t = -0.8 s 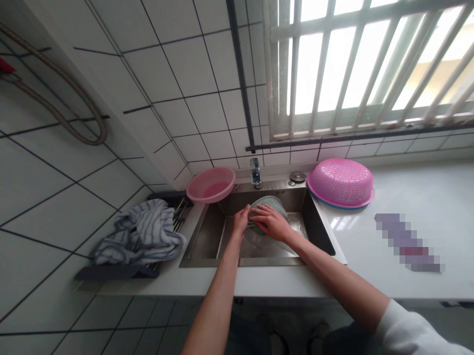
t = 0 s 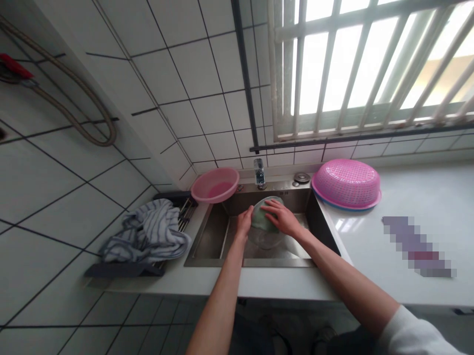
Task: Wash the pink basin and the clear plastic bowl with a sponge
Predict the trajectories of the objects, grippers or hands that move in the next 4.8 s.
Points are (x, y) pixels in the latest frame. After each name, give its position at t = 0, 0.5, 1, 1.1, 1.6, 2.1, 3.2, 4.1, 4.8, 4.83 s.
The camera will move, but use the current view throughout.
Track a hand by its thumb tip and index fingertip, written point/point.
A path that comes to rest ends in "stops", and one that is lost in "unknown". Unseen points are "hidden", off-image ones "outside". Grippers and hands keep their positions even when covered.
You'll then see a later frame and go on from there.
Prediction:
left hand: (253, 205)/(253, 216) (252, 204)/(252, 215) (254, 203)/(256, 212) (251, 206)/(255, 210) (250, 204)/(253, 215) (248, 203)/(250, 216) (245, 209)/(248, 206) (251, 203)/(251, 215) stops
right hand: (265, 218)/(258, 210) (266, 216)/(259, 209) (269, 211)/(264, 203) (265, 216)/(259, 207) (266, 216)/(258, 209) (263, 220)/(255, 213) (273, 212)/(269, 204) (266, 218)/(258, 211) (269, 215)/(263, 206) (267, 217)/(261, 209)

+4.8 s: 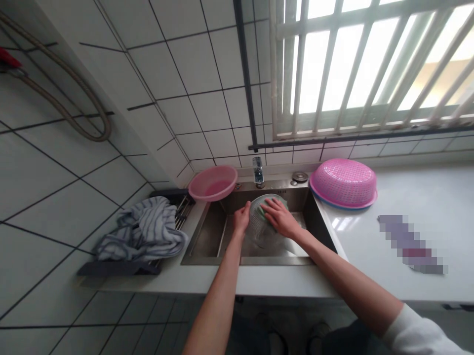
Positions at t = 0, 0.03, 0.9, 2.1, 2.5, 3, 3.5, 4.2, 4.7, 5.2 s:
right hand: (268, 213)/(263, 204) (266, 216)/(260, 207) (256, 228)/(248, 221) (277, 204)/(272, 197) (266, 214)/(261, 206) (268, 211)/(262, 204) (265, 217)/(258, 210) (265, 216)/(260, 207) (266, 213)/(262, 204) (269, 211)/(265, 203)

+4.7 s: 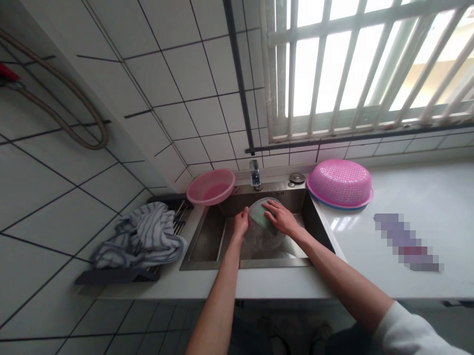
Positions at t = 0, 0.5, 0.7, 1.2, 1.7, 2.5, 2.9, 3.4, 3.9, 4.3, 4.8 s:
clear plastic bowl: (266, 224) (266, 225) (267, 223) (266, 223) (267, 222) (259, 216) (256, 213) stops
green sponge cloth: (261, 216) (263, 213) (261, 211) (260, 212) (268, 211) (265, 211) (262, 209) (255, 214) (254, 210) (257, 209) (267, 205)
left hand: (248, 206)/(248, 218) (249, 206)/(250, 218) (249, 206)/(250, 218) (248, 206)/(248, 218) (250, 206)/(251, 219) (233, 206)/(242, 214) (229, 208)/(238, 211) unknown
right hand: (263, 215)/(259, 207) (266, 214)/(262, 206) (259, 221)/(253, 211) (262, 220)/(256, 211) (260, 224)/(251, 215) (252, 231)/(247, 210) (252, 231)/(247, 210) (249, 231)/(245, 209) (252, 226)/(249, 205) (253, 225)/(250, 204) (259, 219)/(256, 200)

